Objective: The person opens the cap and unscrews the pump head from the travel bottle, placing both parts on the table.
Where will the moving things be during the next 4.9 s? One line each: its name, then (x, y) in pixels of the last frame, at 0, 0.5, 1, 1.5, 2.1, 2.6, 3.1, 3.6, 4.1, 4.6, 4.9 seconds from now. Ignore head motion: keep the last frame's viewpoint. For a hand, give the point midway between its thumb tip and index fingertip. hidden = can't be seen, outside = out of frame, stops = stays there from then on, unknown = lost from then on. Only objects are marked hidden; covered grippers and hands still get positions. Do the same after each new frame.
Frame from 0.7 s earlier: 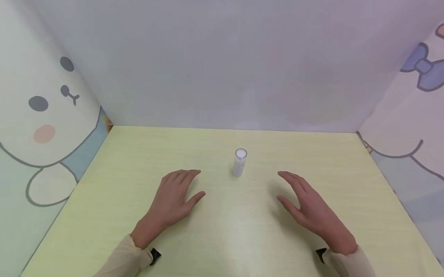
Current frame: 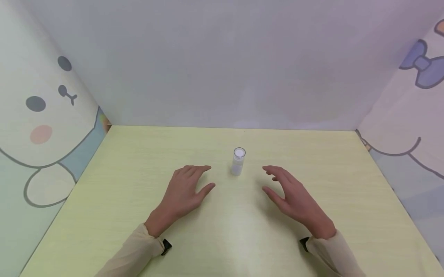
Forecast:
clear plastic cap: (239, 154) (239, 154) (239, 154) (239, 154) (241, 154) (245, 153) (252, 154) (253, 162) (256, 164) stops
white pump head: (239, 156) (239, 156) (239, 156) (239, 156) (240, 156) (244, 154) (250, 156) (251, 162) (254, 164) stops
left hand: (210, 179) (217, 174) (227, 169) (236, 167) (239, 167) (240, 167) (241, 165) (239, 168) stops
right hand: (266, 182) (258, 172) (250, 164) (240, 158) (240, 156) (246, 154) (250, 153) (247, 162) (248, 168) stops

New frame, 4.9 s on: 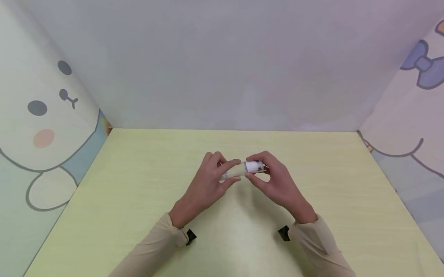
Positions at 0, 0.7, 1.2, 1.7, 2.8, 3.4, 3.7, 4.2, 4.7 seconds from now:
clear travel bottle body: (234, 171) (234, 172) (235, 171) (235, 172) (236, 180) (231, 183) stops
clear plastic cap: (256, 166) (256, 156) (256, 155) (260, 153) (266, 153) (266, 155) (263, 160) (261, 169) (261, 175)
white pump head: (254, 166) (253, 157) (253, 157) (254, 159) (251, 167) (248, 172) stops
left hand: (240, 174) (243, 173) (243, 172) (242, 172) (241, 183) (238, 187) stops
right hand: (248, 171) (255, 159) (257, 156) (261, 155) (267, 152) (268, 155) (262, 163) (259, 173) (260, 179)

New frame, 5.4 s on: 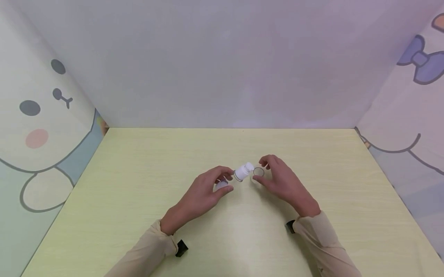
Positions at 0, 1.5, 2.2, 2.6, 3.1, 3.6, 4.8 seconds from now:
clear travel bottle body: (227, 181) (230, 184) (230, 183) (232, 186) (232, 189) (231, 186) (230, 185)
white pump head: (244, 171) (249, 173) (247, 174) (248, 178) (248, 180) (245, 174) (245, 173)
left hand: (233, 184) (237, 187) (238, 186) (241, 191) (240, 192) (239, 189) (238, 187)
right hand: (259, 173) (244, 179) (244, 180) (244, 186) (247, 182) (246, 179) (245, 173)

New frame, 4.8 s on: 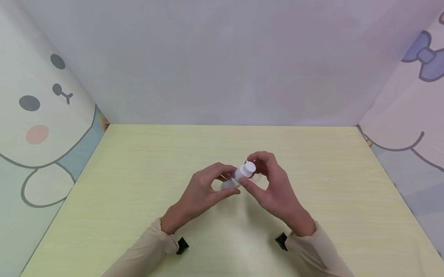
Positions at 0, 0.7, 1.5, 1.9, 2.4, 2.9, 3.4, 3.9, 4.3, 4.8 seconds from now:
white pump head: (246, 171) (247, 174) (250, 178) (250, 179) (248, 181) (251, 179) stops
right hand: (246, 171) (246, 179) (246, 180) (246, 185) (248, 186) (250, 183) (248, 182) (252, 187) stops

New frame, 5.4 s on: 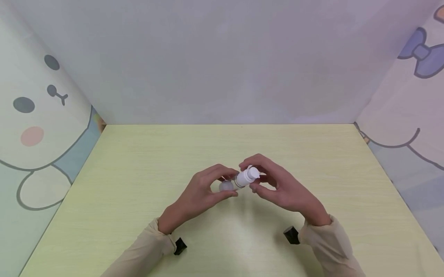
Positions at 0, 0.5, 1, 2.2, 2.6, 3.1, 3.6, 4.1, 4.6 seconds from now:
clear travel bottle body: (229, 185) (230, 185) (230, 185) (225, 186) (218, 186) (215, 186) (214, 185) (214, 182) (218, 177)
white pump head: (248, 176) (249, 177) (248, 173) (245, 169) (237, 172) hidden hidden hidden (236, 181)
left hand: (238, 188) (239, 188) (239, 188) (230, 190) (223, 190) (218, 190) (218, 189) (218, 186) (221, 180)
right hand: (246, 179) (250, 179) (251, 175) (242, 173) (234, 176) (233, 183) (233, 185) (232, 181) (240, 182)

